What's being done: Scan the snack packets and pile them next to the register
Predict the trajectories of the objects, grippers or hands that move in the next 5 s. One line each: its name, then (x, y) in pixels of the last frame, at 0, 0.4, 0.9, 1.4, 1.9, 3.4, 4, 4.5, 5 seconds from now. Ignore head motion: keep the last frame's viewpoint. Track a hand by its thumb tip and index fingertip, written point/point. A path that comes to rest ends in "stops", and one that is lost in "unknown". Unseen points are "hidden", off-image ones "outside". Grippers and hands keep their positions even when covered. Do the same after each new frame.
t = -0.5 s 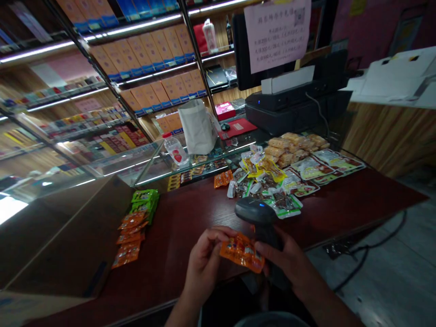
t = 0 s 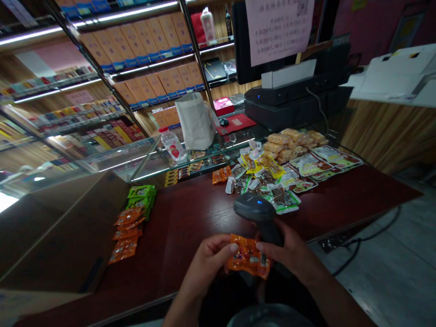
gray handheld barcode scanner: (260, 218) (253, 226) (253, 223) (248, 228) (251, 226) (256, 214) (257, 213) (226, 190) (231, 195)
orange snack packet: (249, 257) (248, 267) (217, 215) (216, 216) (214, 211) (217, 176) stops
orange snack packet: (129, 216) (129, 216) (129, 216) (129, 216) (129, 216) (130, 217) (132, 206) (181, 199) (180, 196)
left hand: (237, 246)/(240, 245) (241, 260)/(235, 260) (219, 226)/(214, 229) (219, 225)/(215, 228) (216, 218)/(212, 222) (135, 212)/(128, 217) (134, 199)/(132, 192) (189, 199)/(185, 191) (194, 204)/(196, 202)
right hand: (256, 245)/(255, 229) (256, 251)/(254, 236) (254, 232)/(253, 241) (252, 234)/(248, 249) (256, 231)/(253, 248) (259, 217)/(250, 223) (253, 222)/(251, 222) (224, 202)/(227, 203) (227, 204)/(233, 211)

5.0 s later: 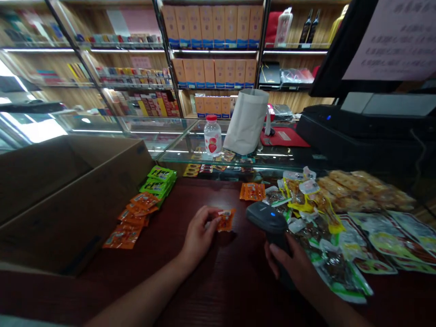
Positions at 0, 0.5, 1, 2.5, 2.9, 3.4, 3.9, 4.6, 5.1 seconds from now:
gray handheld barcode scanner: (272, 229) (275, 228) (272, 233) (303, 215) (296, 223) (291, 224) (293, 220) (286, 217) (285, 222)
orange snack packet: (225, 220) (234, 219) (235, 216) (259, 192) stops
orange snack packet: (143, 203) (143, 203) (143, 203) (143, 203) (143, 203) (144, 211) (272, 230) (274, 250) (241, 212)
left hand: (221, 218)/(222, 216) (228, 225)/(225, 228) (233, 226)/(227, 225) (257, 190)/(251, 192) (188, 197)/(186, 190) (143, 203)/(144, 204) (249, 246)/(263, 248) (263, 251)/(252, 252) (241, 221)/(231, 225)
right hand: (267, 242)/(268, 252) (271, 241)/(271, 249) (277, 243)/(271, 257) (311, 223)/(293, 230) (303, 233)/(283, 229) (296, 234)/(279, 230) (290, 231)/(280, 229) (278, 236)/(274, 227) (288, 229)/(277, 231)

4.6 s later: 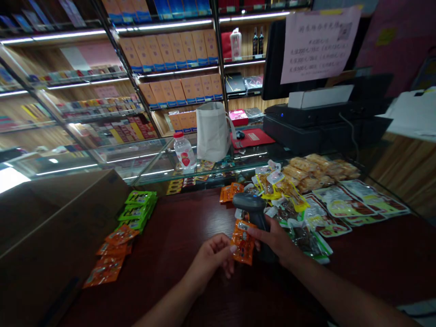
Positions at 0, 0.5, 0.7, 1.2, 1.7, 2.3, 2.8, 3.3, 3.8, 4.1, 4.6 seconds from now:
gray handheld barcode scanner: (253, 211) (252, 215) (247, 222) (247, 224) (248, 222) (251, 219) (259, 208) (261, 210) (259, 214) (256, 214) (254, 212)
orange snack packet: (243, 242) (214, 216) (214, 215) (212, 214) (212, 213) (212, 212) (218, 193) stops
orange snack packet: (122, 235) (122, 235) (122, 235) (122, 235) (122, 235) (122, 235) (122, 235) (122, 235) (141, 228) (153, 224) (226, 226)
left hand: (236, 246)/(231, 250) (217, 225)/(210, 230) (215, 223)/(208, 229) (212, 222)/(207, 229) (212, 223)/(208, 230) (212, 222)/(207, 228) (214, 197)/(211, 199) (204, 205)/(200, 202) (132, 237)/(132, 243) (148, 225)/(153, 223) (217, 222)/(216, 228)
right hand: (246, 228)/(247, 222) (252, 220)/(249, 225) (252, 226)/(245, 233) (252, 230)/(248, 238) (252, 229)/(247, 235) (256, 223)/(248, 230) (263, 209)/(253, 217) (266, 211)/(254, 218) (261, 215)/(254, 223) (259, 216)/(252, 224) (251, 220)/(249, 224)

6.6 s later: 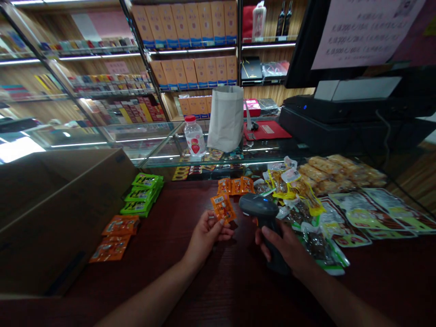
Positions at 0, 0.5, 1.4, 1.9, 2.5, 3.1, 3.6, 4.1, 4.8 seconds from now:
gray handheld barcode scanner: (264, 216) (260, 222) (270, 213) (273, 209) (276, 212) (272, 216) (269, 213) stops
orange snack packet: (223, 208) (220, 206) (220, 202) (226, 183) stops
orange snack packet: (121, 225) (121, 225) (121, 225) (121, 225) (121, 225) (121, 235) (217, 206) (249, 230) (257, 242)
left hand: (227, 219)/(218, 218) (226, 219)/(216, 220) (224, 213)/(215, 215) (226, 186)/(220, 189) (171, 214)/(167, 208) (123, 226)/(124, 228) (212, 210)/(213, 201) (235, 239)/(242, 235) (252, 256)/(247, 249)
right hand: (261, 226)/(256, 226) (265, 228)/(256, 235) (274, 214)/(263, 223) (276, 210)/(266, 222) (279, 215)/(266, 221) (274, 220)/(263, 223) (271, 215)/(262, 221) (261, 220)/(260, 223) (259, 227)/(260, 220)

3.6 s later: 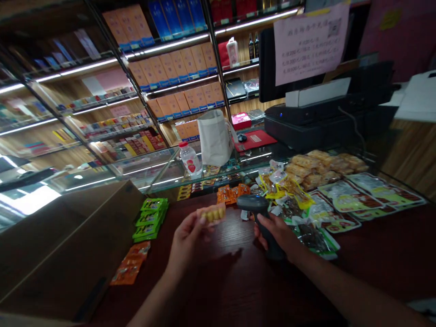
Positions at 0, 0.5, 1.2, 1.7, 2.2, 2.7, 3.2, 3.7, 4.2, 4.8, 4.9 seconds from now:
gray handheld barcode scanner: (258, 213) (257, 211) (259, 210) (259, 210) (252, 218) (252, 219) (252, 220) (259, 210) (261, 208) stops
orange snack packet: (212, 214) (243, 232) (251, 242) (233, 222) (227, 216) (227, 217) (227, 217) (222, 212) (224, 198) (227, 194) (227, 194)
left hand: (207, 218)/(209, 211) (233, 242)/(238, 237) (246, 253)/(245, 249) (235, 232)/(231, 234) (229, 227)/(225, 228) (229, 227)/(225, 228) (229, 227)/(223, 228) (224, 221)/(219, 222) (224, 204)/(220, 204) (217, 203)/(215, 202) (209, 210)/(206, 208)
right hand: (257, 214)/(254, 221) (251, 220)/(254, 223) (252, 227)/(254, 221) (253, 219)/(257, 224) (254, 220)/(251, 230) (254, 221)/(252, 233) (254, 222)/(251, 234) (262, 210)/(256, 221) (261, 209)/(255, 218) (264, 210)/(258, 218) (264, 210)/(259, 219)

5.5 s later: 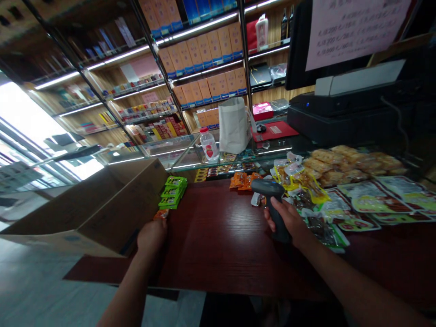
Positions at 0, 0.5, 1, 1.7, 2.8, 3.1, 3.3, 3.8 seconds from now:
gray handheld barcode scanner: (270, 198) (270, 196) (268, 197) (260, 205) (266, 199) (268, 197) (269, 197) (265, 199)
orange snack packet: (176, 208) (191, 195) (210, 205) (249, 227) (249, 209) (243, 202) (242, 200) (240, 198)
left hand: (165, 220)/(162, 228) (188, 206)/(184, 209) unknown
right hand: (270, 197)/(265, 204) (269, 197)/(266, 205) (268, 197)/(264, 205) (251, 220)/(257, 216) (255, 211)/(263, 212) (259, 207)/(264, 209) (266, 201)/(264, 209) (271, 199)/(261, 208)

